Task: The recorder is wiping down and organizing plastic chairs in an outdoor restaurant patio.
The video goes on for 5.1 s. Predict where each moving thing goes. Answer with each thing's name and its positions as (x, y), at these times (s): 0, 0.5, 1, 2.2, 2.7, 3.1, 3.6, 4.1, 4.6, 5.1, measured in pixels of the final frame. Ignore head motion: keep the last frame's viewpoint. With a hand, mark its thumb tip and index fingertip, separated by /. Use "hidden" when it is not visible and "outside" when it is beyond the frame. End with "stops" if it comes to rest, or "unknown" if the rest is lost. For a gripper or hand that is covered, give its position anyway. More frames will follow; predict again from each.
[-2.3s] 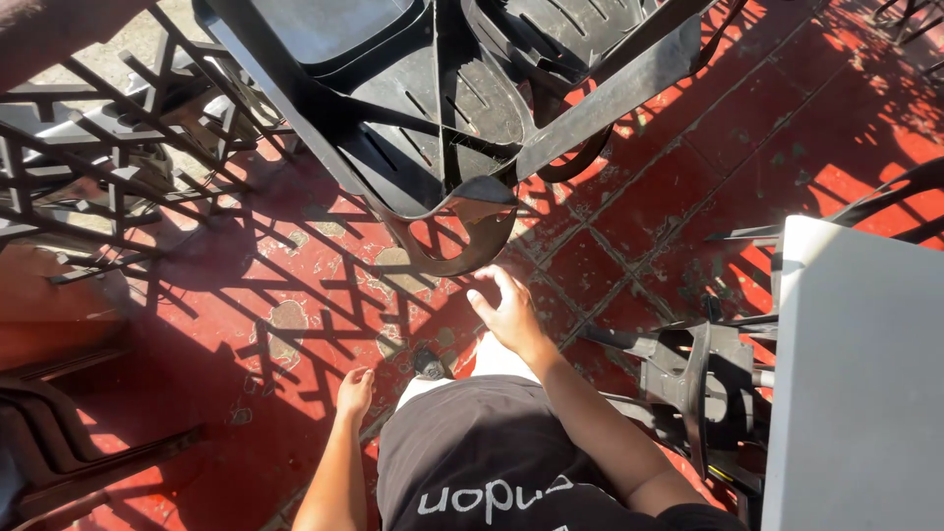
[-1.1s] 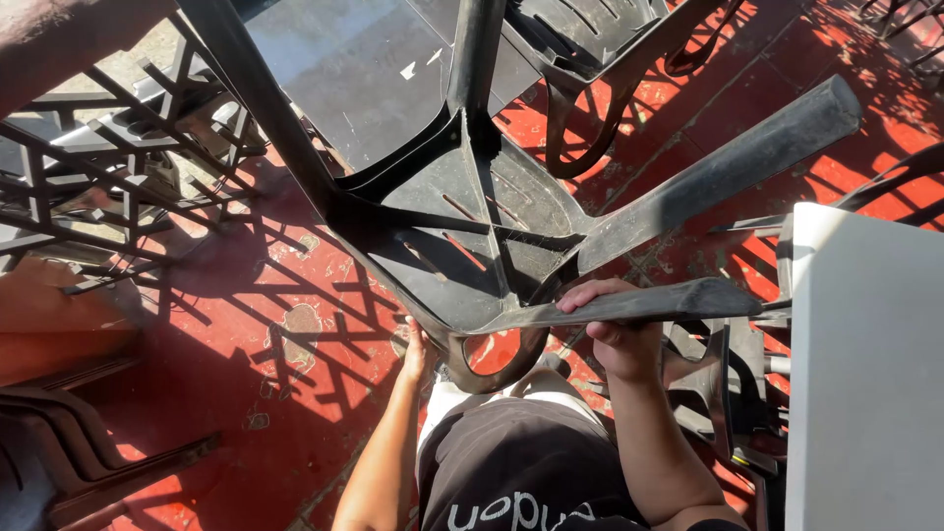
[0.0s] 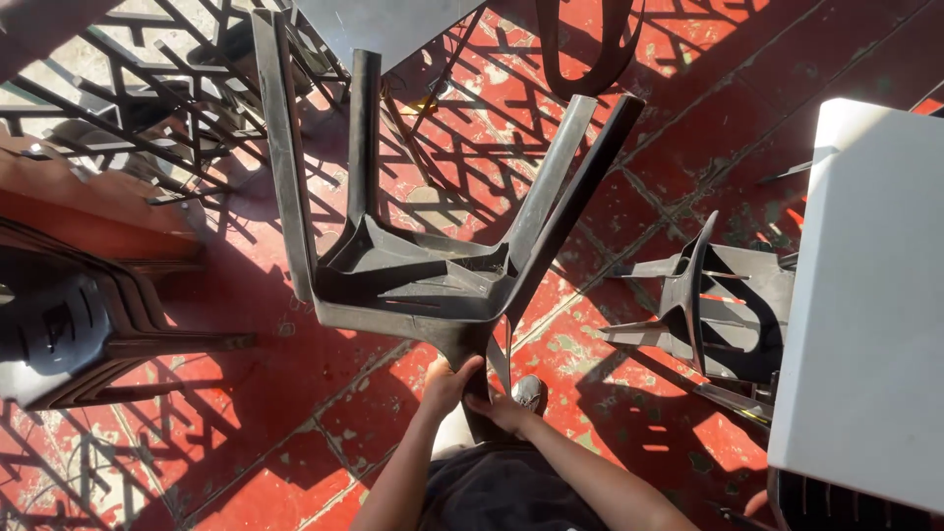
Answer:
black slotted plastic chair: (420, 280) (432, 309) (501, 314) (535, 267) (548, 248) (550, 193) (513, 135) (525, 121) stops
black slotted plastic chair: (587, 44) (587, 44) (587, 44) (587, 44) (587, 44) (587, 44) (587, 44) (587, 44) (587, 44) outside
left hand: (477, 361)/(473, 366) (492, 371)/(475, 390) (506, 381)/(506, 366) (578, 390)/(571, 350) (555, 371)/(574, 329) (542, 310)/(537, 261) (510, 195)/(513, 183) (576, 139)/(568, 152) outside outside
right hand: (468, 400)/(471, 384) (479, 434)/(497, 429) (497, 389)/(512, 381) (546, 332)/(574, 307) (596, 293)/(606, 284) (613, 232)/(629, 242) (574, 143)/(586, 165) (603, 119)/(608, 140) (647, 70)/(643, 81) (650, 28)/(641, 36)

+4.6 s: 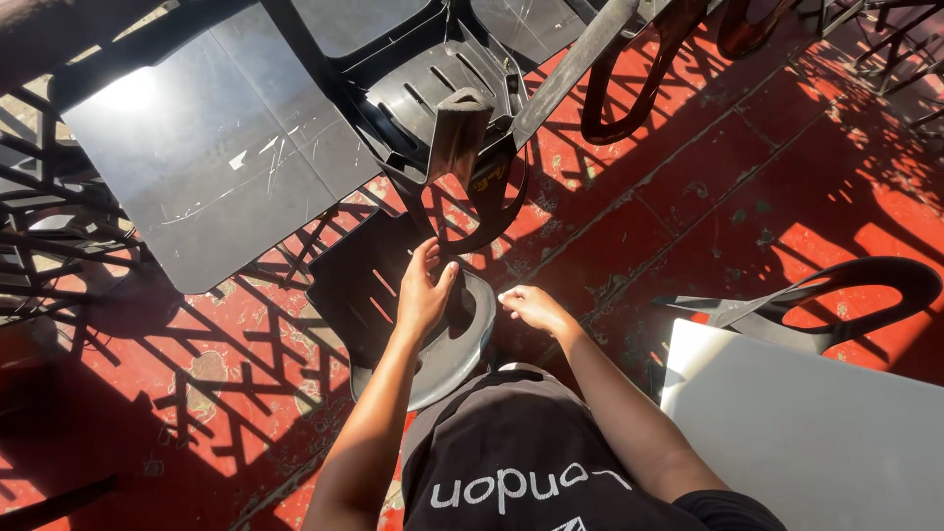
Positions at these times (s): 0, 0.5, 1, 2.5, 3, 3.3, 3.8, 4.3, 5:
black slotted plastic chair: (435, 103) (439, 112) (491, 156) (585, 165) (593, 181) (593, 172) (617, 177) (611, 214) (563, 257)
left hand: (455, 268)/(436, 239) (464, 171)/(445, 165) (625, 118)/(603, 131) (662, 289)/(666, 342) (669, 334)/(648, 371) (664, 375)/(631, 387) (734, 370)/(678, 377) (749, 368)/(676, 385) (674, 261)/(618, 293)
right hand: (501, 303)/(502, 302) (500, 269)/(495, 267) (526, 262)/(536, 257) (677, 225)/(664, 225) (715, 242)/(695, 239) (726, 243)/(698, 232) (766, 267)/(750, 262) (770, 280)/(757, 278) (685, 237)/(667, 244)

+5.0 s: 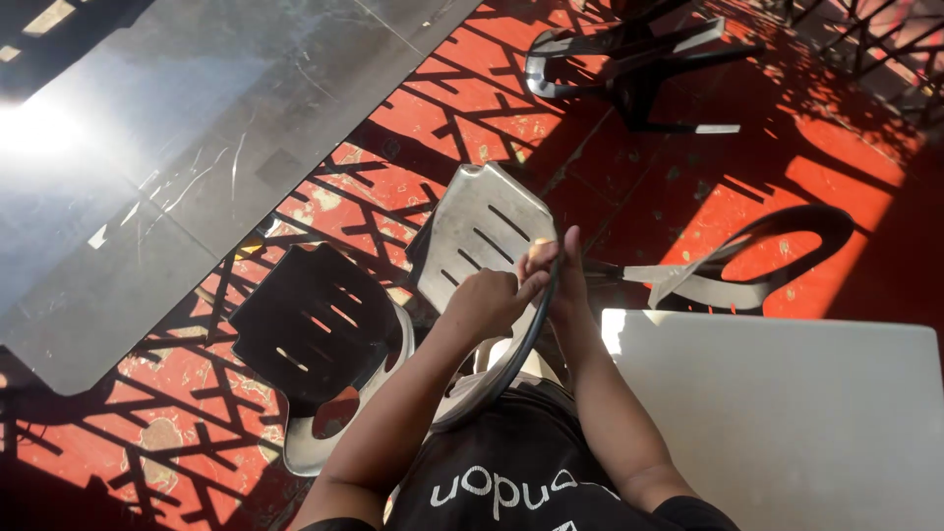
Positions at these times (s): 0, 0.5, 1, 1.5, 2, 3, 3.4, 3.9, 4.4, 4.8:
black slotted plastic chair: (487, 258) (461, 225) (409, 191) (398, 178) (408, 166) (482, 74) stops
left hand: (547, 275)/(506, 314) (460, 262)/(462, 243) (459, 249)/(454, 228) (459, 216)/(453, 198) (470, 200)/(457, 191) outside outside outside outside outside
right hand: (580, 231)/(561, 243) (490, 150)/(490, 170) (460, 167)/(471, 189) (457, 179)/(470, 176) (525, 150)/(513, 159) (738, 19)/(725, 25) outside outside (714, 15)/(711, 14) (713, 10)/(709, 19)

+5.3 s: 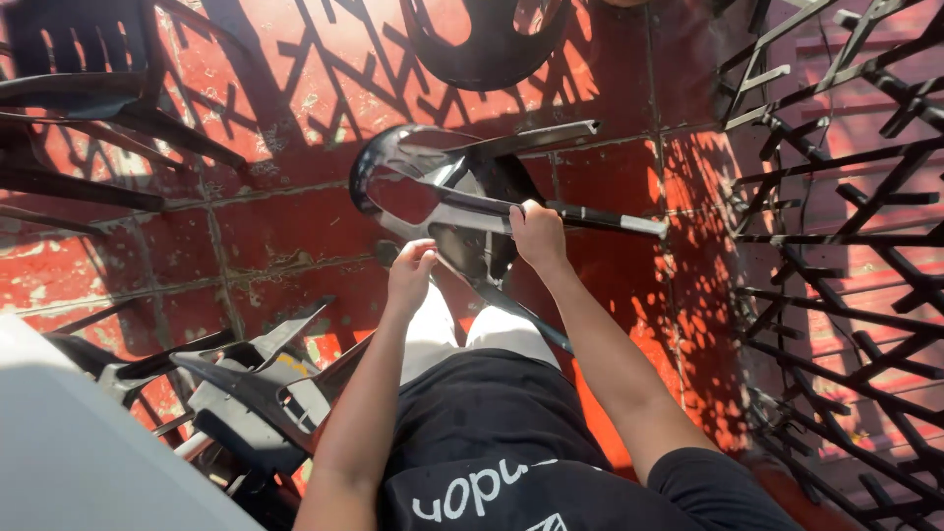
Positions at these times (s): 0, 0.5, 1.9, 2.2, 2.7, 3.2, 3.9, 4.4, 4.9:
black perforated plastic chair: (472, 207) (464, 276) (482, 353) (460, 317) (441, 273) (500, 305) (378, 217) (252, 57) outside
left hand: (433, 254)/(435, 243) (432, 323)/(429, 325) (568, 399)/(525, 377) (472, 350)/(474, 344) (476, 372)/(492, 370) (423, 392)/(443, 385) (283, 240)/(309, 251) (200, 155)/(203, 146) (155, 42)/(135, 9)
right hand: (512, 210)/(524, 224) (475, 372)/(490, 365) (477, 365)/(457, 353) (484, 310)/(471, 306) (558, 365)/(545, 365) (654, 289)/(583, 284) (386, 168)/(394, 183) (329, 116)/(346, 108) outside/(266, 17)

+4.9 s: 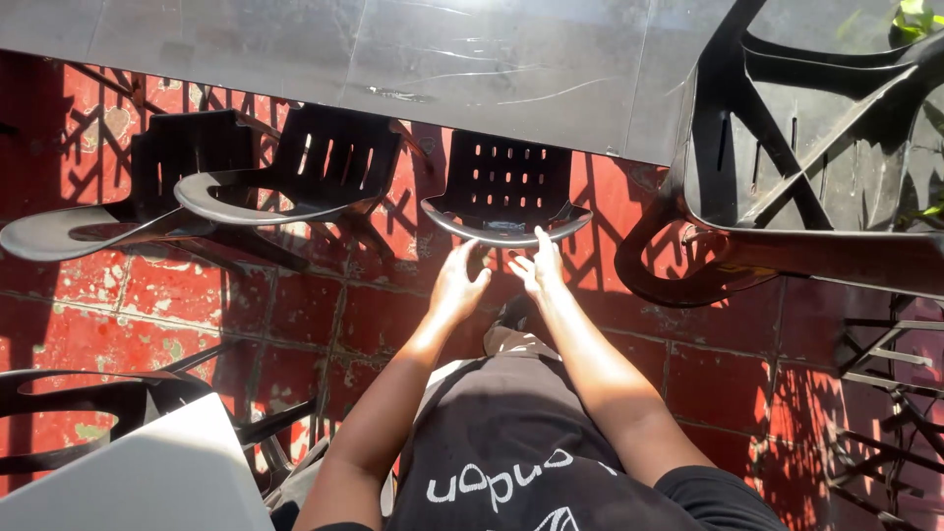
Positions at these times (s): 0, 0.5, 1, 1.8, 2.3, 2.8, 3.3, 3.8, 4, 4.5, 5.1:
black perforated plastic chair: (506, 189) (494, 196) (418, 184) (439, 172) stops
black slotted plastic chair: (797, 162) (797, 162) (797, 162) (797, 162) (797, 162) (771, 173) (769, 196) (754, 283) (750, 317) (715, 375) (728, 452)
left hand: (490, 274)/(480, 240) (452, 243)/(452, 235) (392, 239)/(385, 230) (616, 327)/(633, 309) (759, 393)/(764, 367) (939, 331)/outside outside outside outside (613, 441)/(589, 423) outside/(709, 507)
right hand: (540, 228)/(540, 238) (521, 229)/(525, 235) (434, 210)/(438, 217) (693, 369)/(686, 360) (829, 407)/(814, 397) outside/(925, 337) (919, 320)/(895, 318) (833, 391)/(841, 371) (848, 452)/(839, 424) outside outside/(717, 522)

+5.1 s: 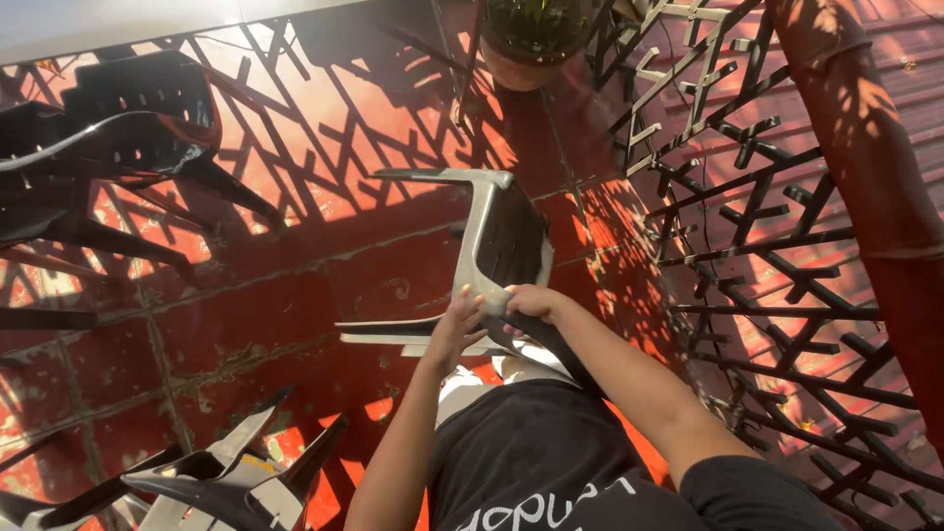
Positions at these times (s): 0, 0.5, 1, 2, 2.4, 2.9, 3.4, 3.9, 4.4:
black slotted plastic chair: (501, 251) (489, 235) (460, 240) (399, 196) (374, 145) (343, 79) (290, 55) (290, 55) hidden
left hand: (460, 298)/(465, 288) (502, 311)/(474, 302) (461, 305)/(427, 311) (359, 270)/(326, 271) (332, 192)/(317, 211) (303, 102)/(292, 127) (186, 70)/(183, 67) (43, 267)/(47, 266) outside
right hand: (505, 314)/(498, 304) (456, 257)/(452, 265) (558, 285)/(580, 257) (449, 284)/(440, 261) (419, 181)/(427, 180) (408, 80)/(433, 78) (274, 69)/(275, 67) (68, 222)/(55, 226) outside

